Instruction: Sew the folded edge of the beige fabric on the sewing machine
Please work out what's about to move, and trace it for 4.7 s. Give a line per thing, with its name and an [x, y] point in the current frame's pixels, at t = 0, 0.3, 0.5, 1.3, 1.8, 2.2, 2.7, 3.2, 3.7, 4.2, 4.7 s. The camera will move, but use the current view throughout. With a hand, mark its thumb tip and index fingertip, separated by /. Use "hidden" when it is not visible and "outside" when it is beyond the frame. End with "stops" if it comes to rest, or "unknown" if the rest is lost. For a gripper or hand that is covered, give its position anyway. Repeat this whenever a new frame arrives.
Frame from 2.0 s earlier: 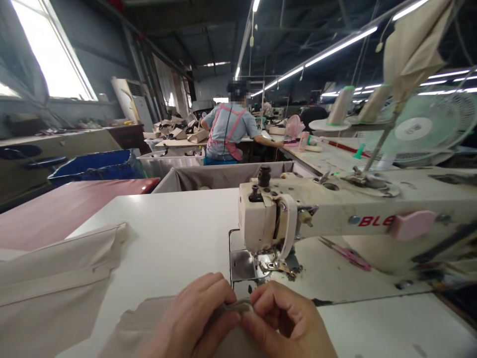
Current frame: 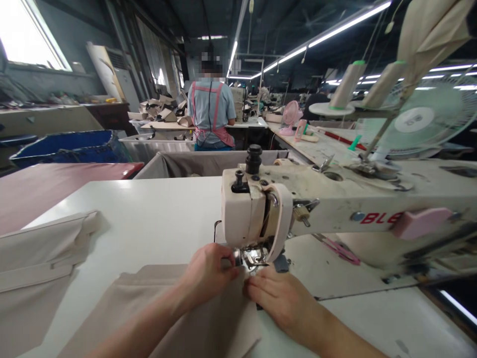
beige fabric piece with folded edge: [183, 316] [192, 305] [193, 302] [174, 299] [174, 309] [171, 307] [174, 306] [178, 307] [177, 308] [174, 314] [168, 274]
right hand: [254, 300]/[244, 299] [256, 285]/[249, 295] [253, 281]/[245, 287] [252, 279]/[245, 284] [256, 316]/[256, 280] [249, 317]/[252, 281] [238, 315]/[238, 292] [248, 322]/[237, 324] [255, 323]/[242, 317] [259, 325]/[248, 325] [253, 305]/[238, 300]

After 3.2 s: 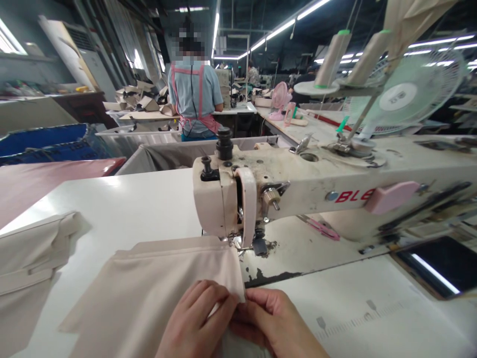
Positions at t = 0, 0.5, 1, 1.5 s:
beige fabric piece with folded edge: [160, 298] [159, 300] [158, 305] [153, 268]
left hand: [235, 312]/[240, 306] [237, 310]/[243, 305] [230, 299]/[236, 299] [217, 257]/[223, 259]
right hand: [231, 304]/[222, 306] [237, 305]/[225, 301] [243, 304]/[233, 305] [237, 288]/[225, 284]

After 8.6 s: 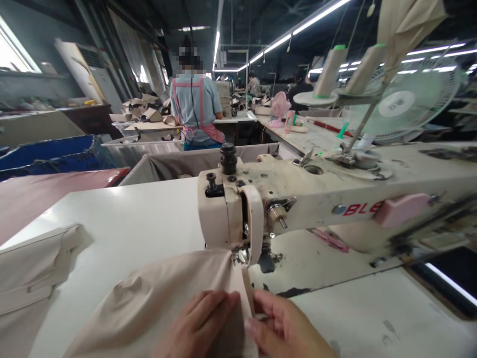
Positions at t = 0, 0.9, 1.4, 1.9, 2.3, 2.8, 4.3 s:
beige fabric piece with folded edge: [164, 303] [155, 296] [158, 295] [157, 284] [153, 282] [154, 280] [156, 272]
left hand: [218, 325]/[237, 296] [226, 269]/[226, 277] [232, 262]/[232, 267] unknown
right hand: [238, 321]/[232, 304] [248, 316]/[232, 277] [250, 308]/[231, 272] [249, 304]/[233, 280] [259, 310]/[241, 300] [257, 308]/[234, 296] [266, 299]/[238, 276]

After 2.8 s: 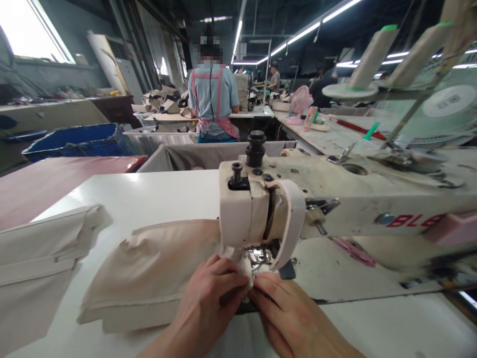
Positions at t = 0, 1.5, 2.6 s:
beige fabric piece with folded edge: [165, 266] [168, 259] [168, 247]
left hand: [246, 289]/[255, 291] [241, 270]/[249, 277] [238, 253]/[242, 256]
right hand: [268, 311]/[244, 295] [278, 304]/[249, 275] [277, 290]/[257, 274]

